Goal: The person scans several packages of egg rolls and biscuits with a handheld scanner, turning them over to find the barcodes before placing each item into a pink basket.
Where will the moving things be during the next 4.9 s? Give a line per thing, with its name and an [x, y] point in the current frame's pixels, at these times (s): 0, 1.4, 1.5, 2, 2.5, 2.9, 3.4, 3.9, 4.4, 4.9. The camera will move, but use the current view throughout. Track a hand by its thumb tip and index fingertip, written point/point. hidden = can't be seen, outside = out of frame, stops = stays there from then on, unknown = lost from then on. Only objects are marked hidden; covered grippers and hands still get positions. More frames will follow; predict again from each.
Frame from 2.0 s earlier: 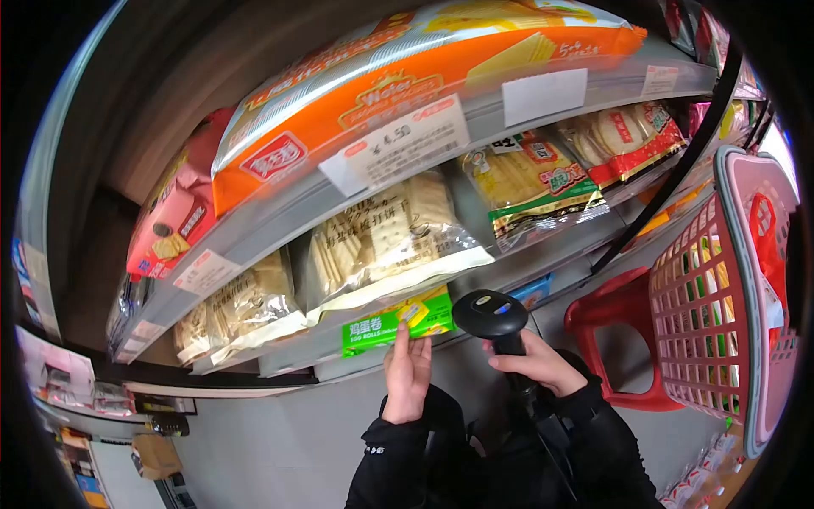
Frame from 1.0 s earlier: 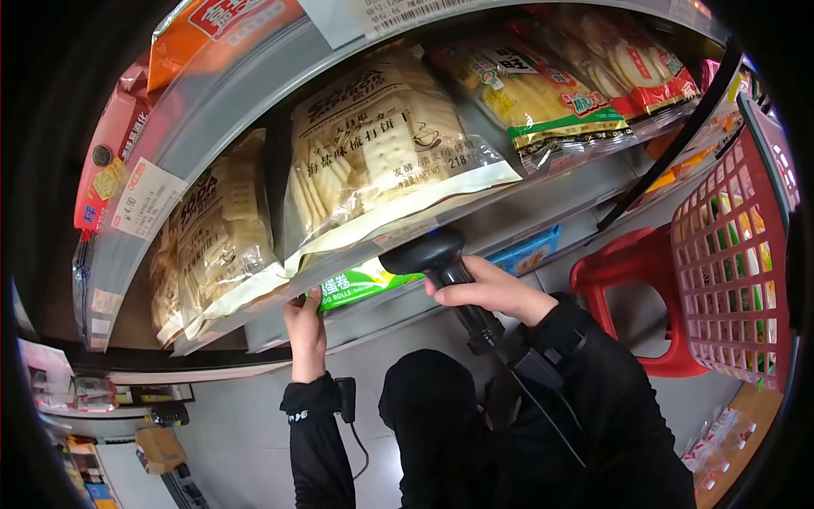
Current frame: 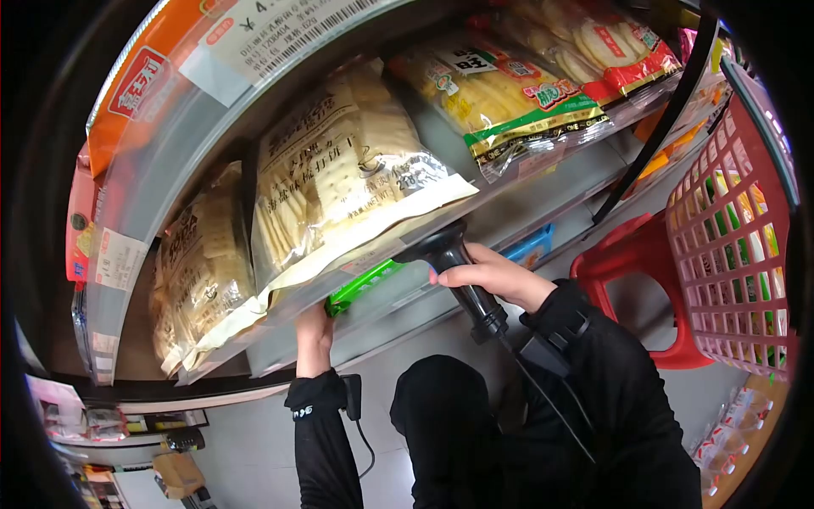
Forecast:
left hand: [320, 283]/[319, 274] outside unknown

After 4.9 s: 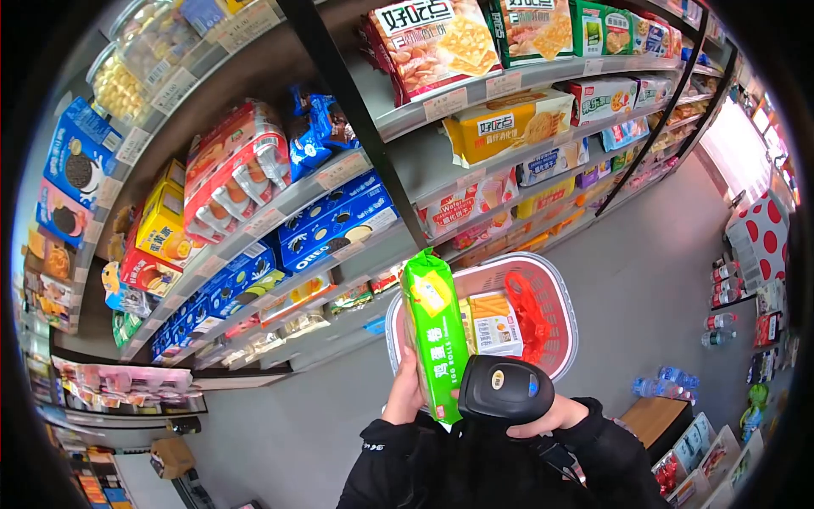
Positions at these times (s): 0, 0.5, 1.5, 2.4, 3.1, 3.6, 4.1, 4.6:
black handheld barcode scanner: [505, 389] [534, 408] [509, 444] [446, 430] [263, 417] [285, 416] [315, 392] [336, 374]
green egg roll package: [434, 336] [385, 380] [404, 384] [379, 403] [259, 430] [256, 407] [278, 401] [311, 380]
left hand: [404, 345]/[429, 336] [376, 378]/[434, 396] [391, 383]/[441, 395] [349, 410]/[371, 403] [250, 448]/[263, 434] [255, 424]/[261, 411] [274, 421]/[272, 398] [300, 395]/[301, 373]
right hand: [508, 435]/[487, 399] [537, 448]/[528, 403] [533, 470]/[508, 435] [440, 468]/[428, 437] [265, 438]/[265, 431] [285, 435]/[286, 430] [312, 410]/[314, 405] [331, 384]/[330, 383]

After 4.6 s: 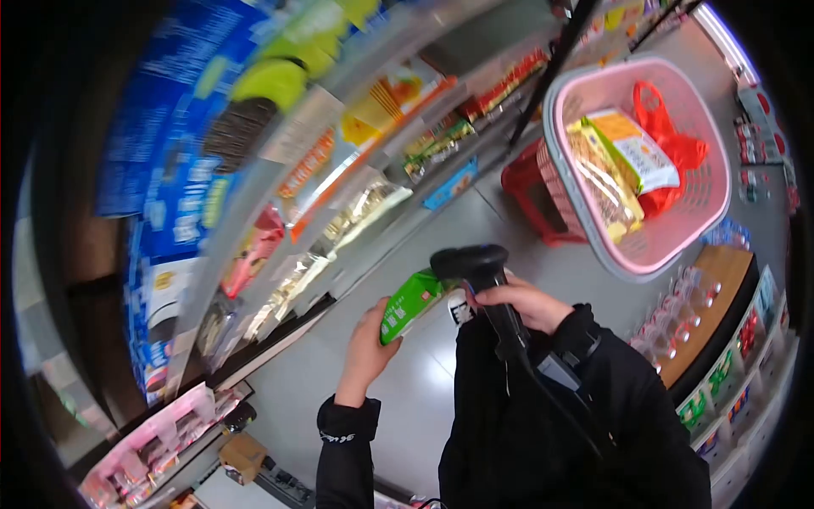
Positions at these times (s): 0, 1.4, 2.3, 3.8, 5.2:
black handheld barcode scanner: [478, 274] [494, 258] [498, 264] [658, 399] [690, 145]
green egg roll package: [412, 304] [377, 221] [371, 219] [380, 218] [380, 218]
left hand: [399, 340]/[388, 300] [359, 231]/[351, 224] [358, 229]/[341, 220] [393, 391]/[388, 366] [641, 151]/[634, 163]
right hand: [478, 295]/[468, 294] [491, 277]/[483, 266] [495, 286]/[488, 276] [637, 446]/[616, 416] [698, 156]/[682, 156]

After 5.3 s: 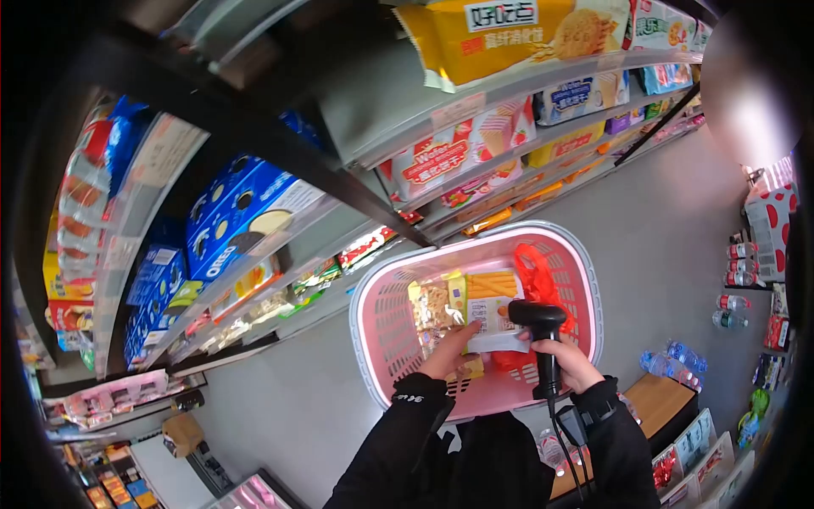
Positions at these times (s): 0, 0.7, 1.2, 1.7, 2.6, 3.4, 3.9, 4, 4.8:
black handheld barcode scanner: [541, 323] [512, 480] [260, 508] [222, 485] [215, 481] [216, 484] [220, 489] [220, 492] [232, 480]
white and lime egg roll package: [495, 312] [394, 471] [175, 466] [179, 448] [146, 449] [140, 453] [139, 458] [139, 460] [183, 450]
left hand: [477, 323]/[481, 326] [404, 468]/[409, 414] [220, 456]/[236, 431] [206, 429]/[225, 430] [177, 428]/[196, 424] [168, 432]/[187, 420] [168, 436]/[182, 425] [167, 438]/[181, 426] [219, 438]/[225, 423]
right hand: [535, 344]/[524, 337] outside/[494, 461] outside/[250, 487] [229, 508]/[224, 485] [225, 504]/[216, 484] [227, 507]/[221, 487] outside/[228, 493] outside/[227, 496] [235, 499]/[232, 477]

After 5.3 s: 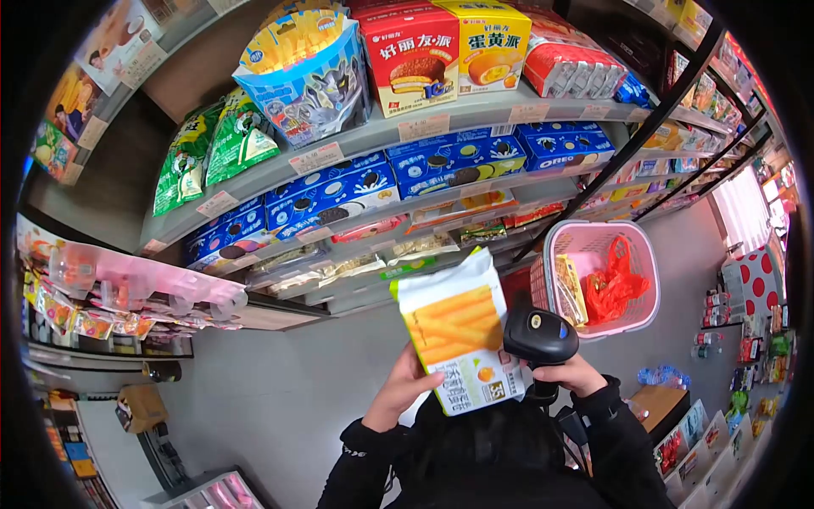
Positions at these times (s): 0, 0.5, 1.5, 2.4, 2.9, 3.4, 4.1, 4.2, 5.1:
black handheld barcode scanner: [539, 340] [527, 354] [490, 370] [446, 382] [452, 351] [474, 320] [509, 322] [510, 323] [507, 339]
white and lime egg roll package: [462, 333] [437, 331] [428, 344] [401, 368] [408, 359] [425, 327] [417, 285] stops
left hand: [443, 374]/[438, 333] [441, 362]/[429, 335] [419, 388]/[403, 349] [359, 384]/[371, 352] [380, 360]/[383, 350] [398, 329]/[394, 319] [395, 292]/[390, 281] [392, 291]/[388, 280] [400, 313]/[400, 307]
right hand: [533, 377]/[520, 350] [533, 384]/[516, 364] [499, 403]/[484, 372] [451, 408]/[444, 385] [452, 369]/[448, 355] [470, 329]/[468, 328] [501, 328]/[501, 330] [501, 330]/[500, 329] [496, 349]/[492, 339]

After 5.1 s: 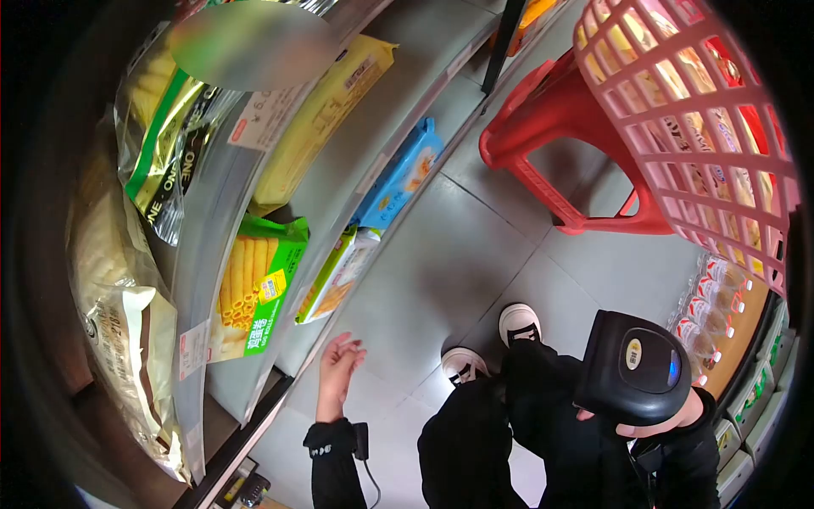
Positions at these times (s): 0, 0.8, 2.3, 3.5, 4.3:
black handheld barcode scanner: [633, 372] [708, 482] hidden hidden hidden
yellow-edged clear biscuit package: [762, 129] [762, 129] [762, 129] [762, 129] [744, 92]
left hand: [353, 350]/[348, 333] [442, 471]/[448, 442] unknown

